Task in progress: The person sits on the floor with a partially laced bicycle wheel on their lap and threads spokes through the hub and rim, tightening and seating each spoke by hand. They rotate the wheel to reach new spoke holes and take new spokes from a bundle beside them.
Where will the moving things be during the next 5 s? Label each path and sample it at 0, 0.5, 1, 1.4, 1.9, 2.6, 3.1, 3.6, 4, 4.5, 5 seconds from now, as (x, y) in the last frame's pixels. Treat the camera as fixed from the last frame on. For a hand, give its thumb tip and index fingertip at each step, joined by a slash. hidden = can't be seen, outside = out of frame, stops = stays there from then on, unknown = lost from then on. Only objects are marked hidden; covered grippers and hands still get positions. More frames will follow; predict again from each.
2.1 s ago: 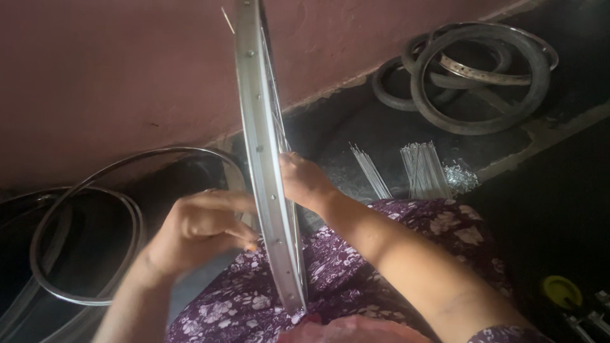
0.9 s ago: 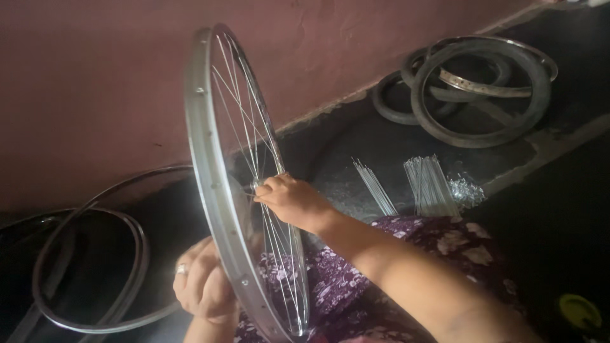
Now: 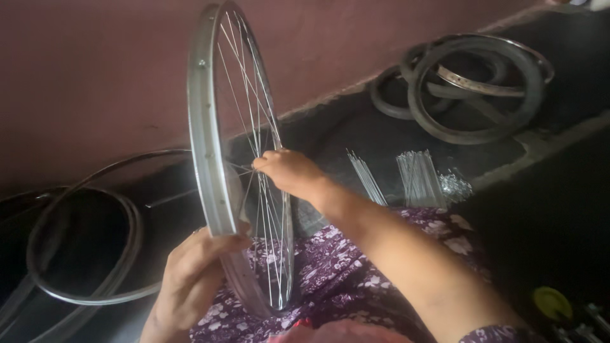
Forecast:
partially laced silver bicycle wheel: (245, 162) (220, 165) (230, 164) (237, 163) (241, 162) (243, 151) (249, 147) (227, 145) (227, 138) (224, 138) (231, 162)
thin steel spoke: (195, 191) (210, 202) (221, 195) (221, 195) (223, 197) (231, 176) (223, 177) (215, 177) hidden hidden hidden
left hand: (222, 274)/(241, 244) (205, 261)/(144, 205) (197, 272)/(142, 193) (189, 276)/(148, 191) (180, 275)/(144, 185) (227, 258)/(206, 207) (236, 245)/(237, 225) (179, 185)/(189, 160) (164, 140)/(170, 121) (160, 152)/(157, 144) (259, 187)/(255, 173)
right hand: (272, 167)/(262, 169) (251, 159)/(250, 160) (169, 123)/(171, 131) (173, 131)/(179, 139) (185, 134)/(208, 130) (227, 221)/(227, 214) (237, 205)/(233, 176) (405, 176)/(402, 168) (453, 188)/(456, 190) (467, 184)/(474, 186) (378, 255)/(373, 250)

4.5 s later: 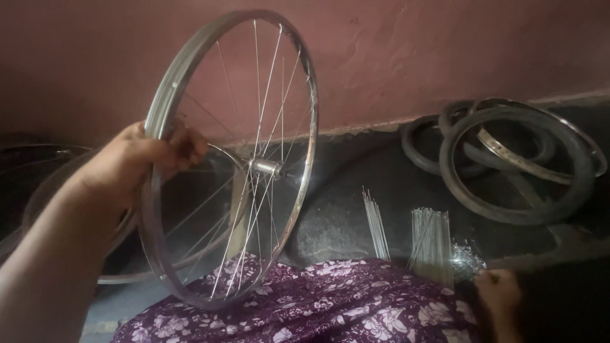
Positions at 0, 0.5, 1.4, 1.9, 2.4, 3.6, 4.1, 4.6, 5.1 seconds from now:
partially laced silver bicycle wheel: (238, 162) (236, 193) (272, 200) (272, 207) (264, 212) (259, 213) (259, 213) (268, 207) (271, 201)
small silver spoke nipple: hidden hidden hidden (369, 310) (305, 272) (300, 271) (303, 269) (309, 268) (313, 257)
left hand: (170, 162)/(170, 153) (257, 226)/(257, 211) (291, 272)/(300, 269) (308, 255)/(314, 252) (311, 248)/(318, 242) (307, 251)/(316, 242) (305, 254)/(327, 247) (311, 249)/(328, 242) (307, 249)/(324, 251)
right hand: (479, 264)/(486, 268) (363, 323)/(359, 316) outside/(317, 340) (374, 323)/(369, 313) (320, 276)/(312, 266) (303, 279)/(298, 270) (324, 295)/(305, 271) (305, 318)/(315, 267) (309, 331)/(352, 289)

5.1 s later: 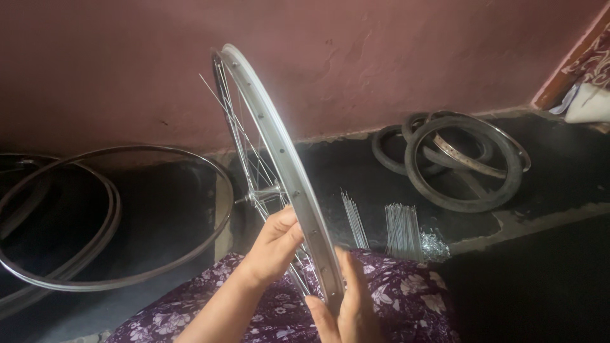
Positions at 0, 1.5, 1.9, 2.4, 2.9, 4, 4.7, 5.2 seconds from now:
partially laced silver bicycle wheel: (274, 186) (272, 188) (276, 178) (238, 180) (257, 183) (266, 174) (276, 179) (267, 177)
left hand: (308, 226)/(321, 228) (308, 230)/(313, 224) (267, 204)/(274, 183) (202, 231)/(178, 183) (192, 288)/(179, 223) (192, 267)/(183, 207) (193, 262)/(186, 212) (192, 259)/(180, 210)
right hand: (313, 298)/(351, 252) (313, 303)/(341, 264) (277, 291)/(306, 252) outside/(205, 312) (296, 229)/(297, 218) (286, 149)/(290, 137) (286, 68)/(276, 91) (309, 180)/(295, 166)

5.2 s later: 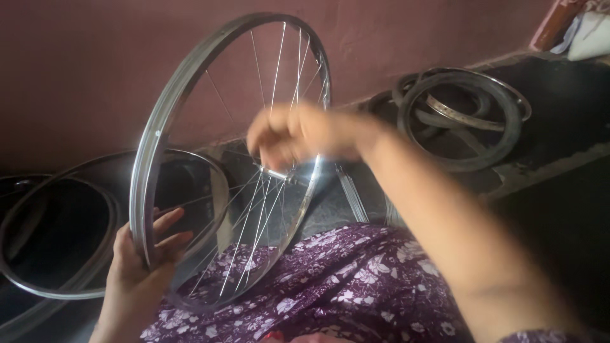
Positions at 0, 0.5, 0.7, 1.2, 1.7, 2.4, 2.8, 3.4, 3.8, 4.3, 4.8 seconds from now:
partially laced silver bicycle wheel: (240, 166) (255, 148) (263, 132) (267, 123) (240, 143) (230, 157) (237, 157) (238, 156) (239, 157) (246, 157) (258, 161)
thin steel spoke: hidden hidden hidden hidden (385, 143) (349, 163) (336, 161) (338, 161) (338, 162) (340, 163) (288, 160)
left hand: (173, 259)/(152, 213) (176, 209)/(159, 159) (193, 151)/(176, 111) (202, 126)/(187, 87) (175, 177)/(146, 138) (161, 216)/(128, 174) (168, 219)/(140, 179) (169, 222)/(143, 178) (172, 224)/(145, 177) (185, 224)/(159, 184) (216, 233)/(189, 205)
right hand: (271, 165)/(255, 152) (364, 199)/(368, 195) (371, 208)/(371, 207) (368, 205)/(370, 205) (377, 160)/(378, 155) (360, 162)/(350, 161) (361, 162)/(350, 160) (364, 161)/(354, 160) (365, 161)/(354, 161) (354, 161)/(347, 159) (295, 162)/(301, 156)

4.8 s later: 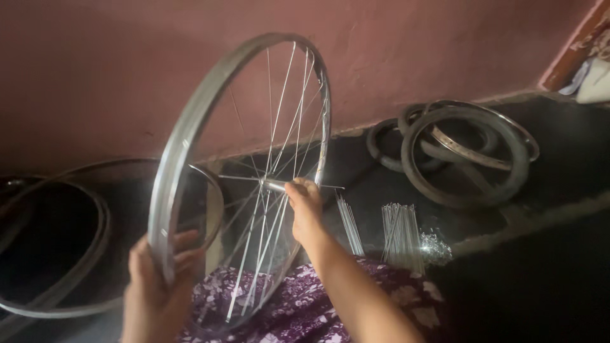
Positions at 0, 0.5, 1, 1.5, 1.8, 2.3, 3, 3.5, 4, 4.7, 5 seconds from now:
partially laced silver bicycle wheel: (248, 183) (242, 190) (243, 189) (247, 189) (253, 190) (252, 191) (234, 191) (246, 179) (244, 170) (257, 179) (262, 190)
thin steel spoke: (281, 182) (276, 190) (203, 192) (208, 182) (227, 169) (230, 163) (205, 214) (225, 195) (228, 175) hidden hidden
left hand: (190, 261)/(165, 228) (219, 198)/(233, 200) (172, 183)/(182, 185) (172, 142)/(163, 145) (234, 137)/(182, 141) (212, 148)/(222, 138) (165, 260)/(179, 221) (176, 241)/(192, 205) (174, 209)/(197, 177) (222, 232)/(232, 211) (274, 254)/(273, 241)
right hand: (288, 185)/(296, 180) (283, 193)/(297, 183) (283, 197)/(305, 185) (283, 197)/(289, 185) (285, 195)/(292, 182) (285, 197)/(293, 182) (284, 205)/(281, 188) (396, 233)/(403, 229) (431, 252)/(440, 250) (411, 224)/(413, 223) (354, 266)/(352, 262)

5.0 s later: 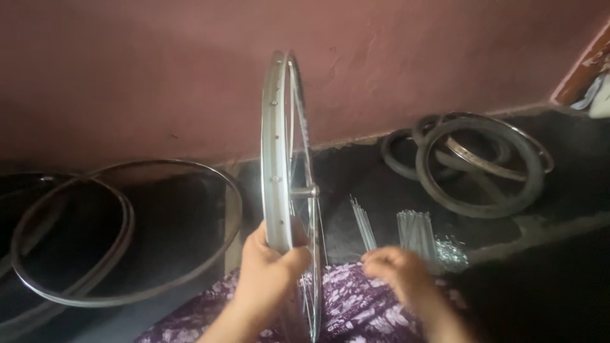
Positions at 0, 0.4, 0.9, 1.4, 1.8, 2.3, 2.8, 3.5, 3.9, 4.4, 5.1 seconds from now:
partially laced silver bicycle wheel: (291, 192) (284, 209) (289, 201) (296, 199) (294, 200) (293, 200) (294, 201) (294, 201) (292, 202) stops
small silver spoke nipple: hidden hidden hidden hidden (372, 289) (341, 244) (338, 243) (351, 244) (336, 241) (333, 240) (329, 244)
left hand: (302, 253)/(301, 241) (336, 288)/(327, 271) (307, 250)/(318, 239) (338, 248)/(345, 247) (328, 241)/(335, 239) (331, 239)/(340, 234) (329, 240)/(336, 235) (330, 241)/(338, 238) (331, 241)/(338, 236) (331, 239)/(339, 235) (327, 243)/(337, 233)
right hand: (372, 271)/(370, 267) outside outside outside (375, 311)/(373, 303) (350, 261)/(345, 245) (342, 257)/(343, 245) (359, 255)/(358, 241) (349, 255)/(342, 242) (340, 254)/(339, 243) (334, 265)/(332, 249)

